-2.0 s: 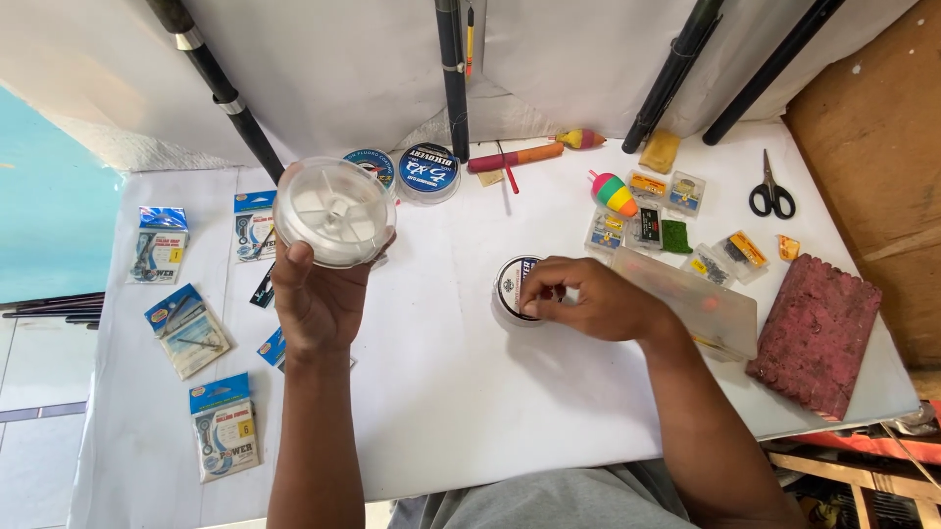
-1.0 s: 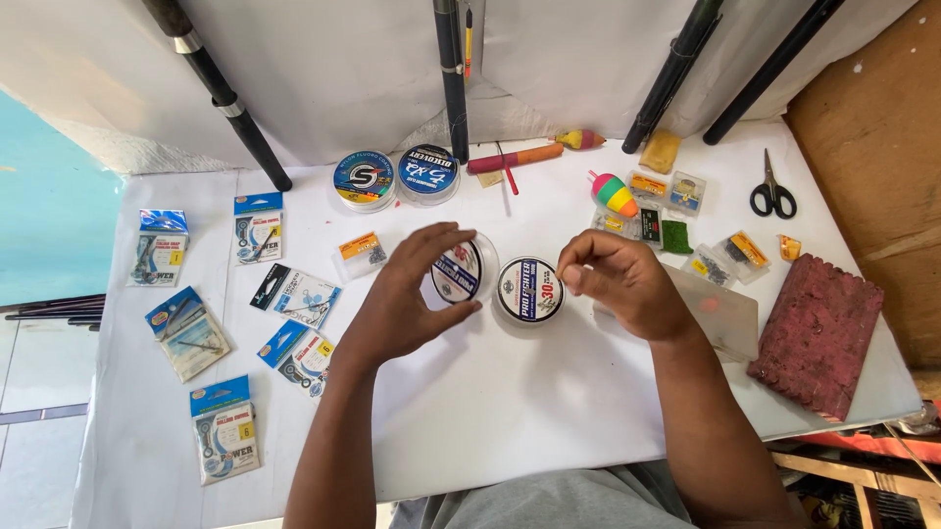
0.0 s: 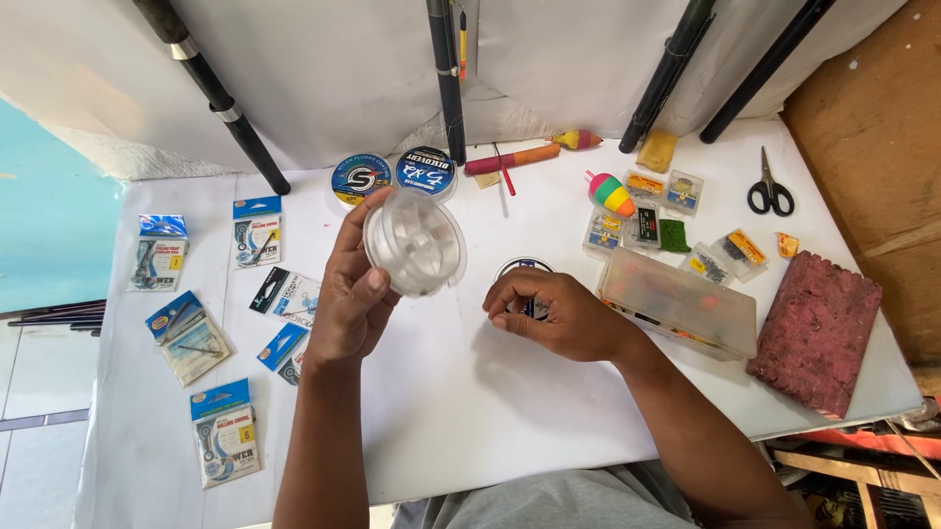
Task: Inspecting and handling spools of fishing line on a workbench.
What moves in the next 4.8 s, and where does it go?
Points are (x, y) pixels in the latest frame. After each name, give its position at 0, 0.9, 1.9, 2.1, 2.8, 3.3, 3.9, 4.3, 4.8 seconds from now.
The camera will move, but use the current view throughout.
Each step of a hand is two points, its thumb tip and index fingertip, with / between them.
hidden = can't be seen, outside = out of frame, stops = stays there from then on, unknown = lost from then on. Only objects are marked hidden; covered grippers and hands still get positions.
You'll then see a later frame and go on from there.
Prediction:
clear Pro Fighter 20 fishing line spool: (415, 242) (480, 303) (424, 241) (428, 254) (478, 329) (371, 222) (473, 319) (456, 306) (448, 297)
Pro Fighter 30 fishing line spool: (525, 289) (526, 291) (526, 290) (524, 290) (539, 286) (542, 301) (546, 293) (543, 289) (541, 285)
left hand: (380, 268)/(383, 186) (487, 350)/(495, 264) (403, 281)/(387, 192) (401, 297)/(396, 196) (455, 367)/(484, 278) (334, 237)/(340, 186) (458, 347)/(480, 279) (470, 351)/(468, 270) (461, 336)/(464, 256)
right hand: (497, 322)/(496, 320) (532, 264)/(530, 269) (504, 324)/(504, 322) (496, 309)/(496, 306) (522, 269)/(518, 270) (515, 279)/(510, 283) (525, 268)/(520, 268) (505, 278)/(505, 279) (499, 288)/(498, 292)

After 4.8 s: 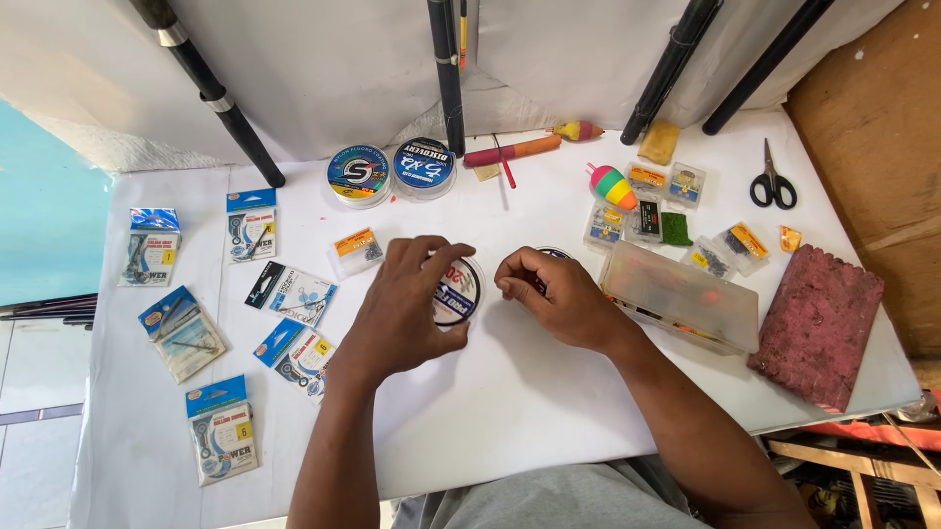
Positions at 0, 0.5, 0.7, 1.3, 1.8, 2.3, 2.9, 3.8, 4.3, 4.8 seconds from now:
clear Pro Fighter 20 fishing line spool: (453, 291) (402, 234) (400, 230) (370, 218) (388, 201) (438, 249) (504, 303) (473, 239) (463, 236) (508, 331)
Pro Fighter 30 fishing line spool: (547, 279) (507, 285) (505, 298) (506, 302) stops
left hand: (465, 330)/(470, 250) (423, 258)/(408, 188) (425, 253)/(398, 184) (413, 226)/(340, 172) (423, 226)/(347, 173) (386, 273)/(411, 185) (498, 350)/(511, 264) (491, 285)/(450, 195) (459, 272)/(434, 185) (491, 376)/(518, 284)
right hand: (505, 282)/(503, 287) (522, 313)/(518, 322) (530, 323)/(525, 334) (564, 243)/(550, 244) (548, 307)/(530, 307) (544, 288)/(538, 300) (557, 261)/(551, 274) (536, 296)/(518, 306) (521, 295)/(509, 299) (536, 244)/(530, 243)

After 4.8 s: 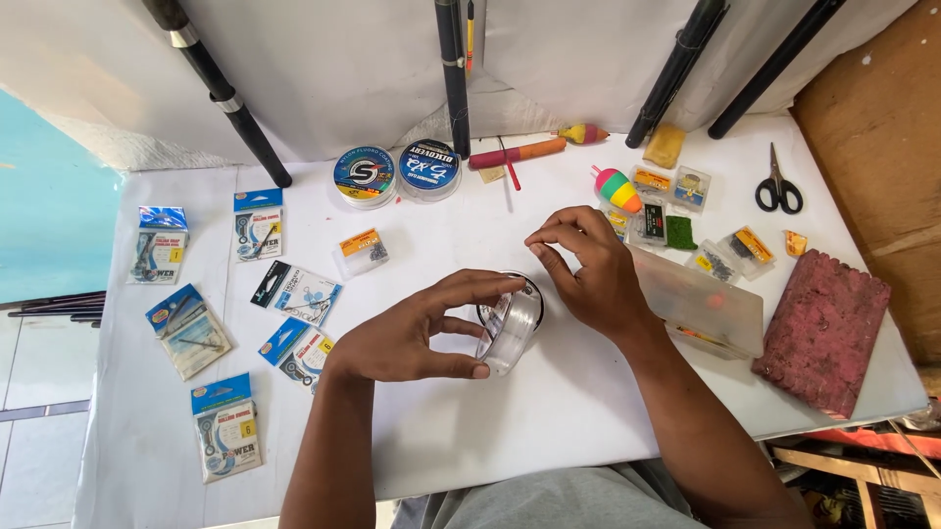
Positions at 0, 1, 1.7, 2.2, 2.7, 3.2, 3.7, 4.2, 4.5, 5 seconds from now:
clear Pro Fighter 20 fishing line spool: (507, 332) (475, 313) (437, 240) (429, 233) (480, 313) (491, 340) (489, 339) (466, 300) (454, 258) (451, 233)
left hand: (491, 377)/(518, 286) (469, 362)/(496, 275) (458, 281)/(427, 197) (426, 279)/(390, 189) (457, 359)/(480, 259) (467, 377)/(498, 289) (472, 378)/(500, 297) (468, 349)/(481, 266) (470, 304)/(456, 216) (460, 272)/(415, 192)
right hand: (536, 246)/(530, 245) (540, 253)/(535, 264) (515, 288)/(505, 297) (505, 325)/(503, 333) (535, 278)/(530, 282) (550, 261)/(549, 263) (567, 227)/(569, 225) (589, 233)/(581, 237) (560, 298)/(550, 303) (525, 326)/(514, 332)

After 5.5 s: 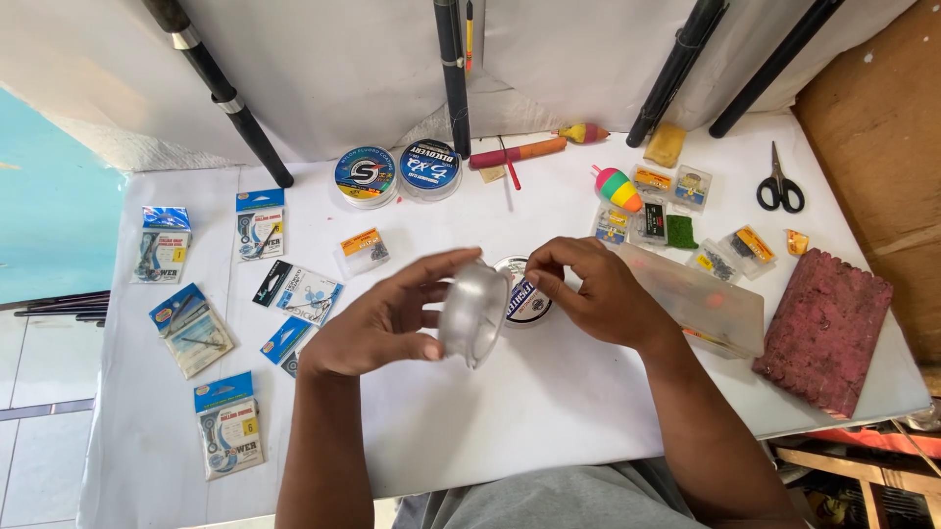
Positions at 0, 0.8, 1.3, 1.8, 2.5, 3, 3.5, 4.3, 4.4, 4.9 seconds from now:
clear Pro Fighter 20 fishing line spool: (473, 312) (484, 318) (481, 263) (461, 250) (495, 348) (499, 313) (484, 269) (457, 264) (465, 285) (493, 352)
left hand: (445, 360)/(475, 256) (484, 364)/(503, 279) (486, 299)/(457, 220) (449, 278)/(433, 212) (465, 385)/(504, 294) (491, 363)/(504, 274) (494, 309)/(469, 220) (432, 294)/(439, 210) (436, 319)/(454, 224) (467, 384)/(499, 306)
right hand: (533, 276)/(528, 280) (543, 255)/(536, 261) (502, 319)/(497, 315) (503, 315)/(498, 310) (531, 257)/(530, 253) (527, 268)/(526, 271) (504, 307)/(504, 305) (506, 308)/(500, 303) (511, 299)/(509, 293) (531, 303)/(535, 305)

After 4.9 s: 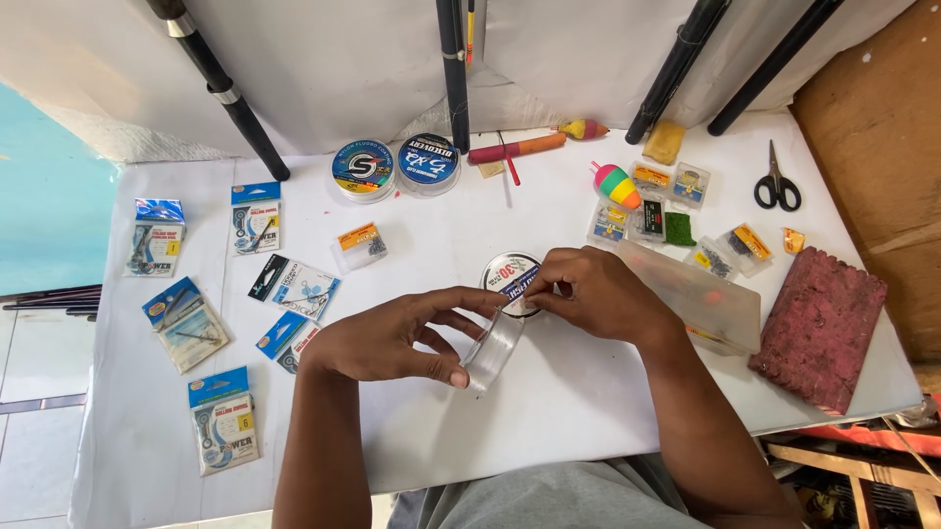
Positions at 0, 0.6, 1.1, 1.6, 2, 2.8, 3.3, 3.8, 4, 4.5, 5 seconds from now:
clear Pro Fighter 20 fishing line spool: (494, 350) (489, 367) (478, 305) (466, 240) (457, 238) (514, 330) (504, 300) (500, 282) (500, 279) (492, 272) (488, 268)
left hand: (468, 382)/(500, 304) (464, 403)/(508, 323) (479, 349)/(484, 263) (476, 281)/(439, 199) (444, 266)/(431, 193) (503, 371)/(516, 278) (507, 335)/(498, 256) (502, 309)/(483, 242) (498, 305)/(479, 238) (490, 296)/(472, 233) (482, 290)/(464, 229)
right hand: (532, 301)/(536, 303) (559, 265)/(564, 268) (559, 259)/(555, 263) (505, 346)/(509, 352) (510, 321)/(505, 327) (548, 247)/(544, 253) (527, 282)/(526, 283) (517, 312)/(513, 306) (518, 317)/(512, 313) (511, 332)/(505, 328) (508, 334)/(505, 335)

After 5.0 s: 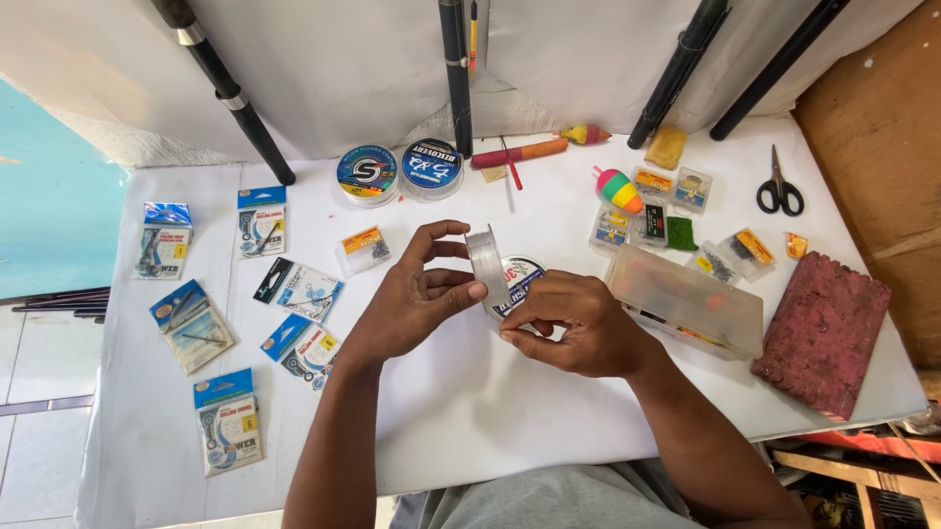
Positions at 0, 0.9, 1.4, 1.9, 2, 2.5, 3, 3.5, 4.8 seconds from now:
clear Pro Fighter 20 fishing line spool: (488, 267) (482, 280) (483, 301) (500, 348) (496, 346) (472, 296) (451, 230) (421, 224) (380, 236)
Pro Fighter 30 fishing line spool: (518, 289) (519, 287) (523, 288) (527, 285) (533, 283) (536, 283) (536, 283) (525, 289) (540, 269)
left hand: (482, 290)/(465, 228) (444, 293)/(473, 229) (441, 312)/(483, 246) (476, 379)/(510, 302) (478, 380)/(506, 302) (476, 334)/(473, 254) (460, 257)/(419, 192) (384, 246)/(395, 180) (317, 258)/(363, 168)
right hand: (509, 334)/(505, 335) (542, 297)/(548, 300) (567, 293)/(573, 294) (566, 224)/(568, 221) (573, 218)/(574, 217) (589, 238)/(581, 240) (512, 345)/(512, 362) (523, 320)/(521, 324) (527, 319)/(507, 268)

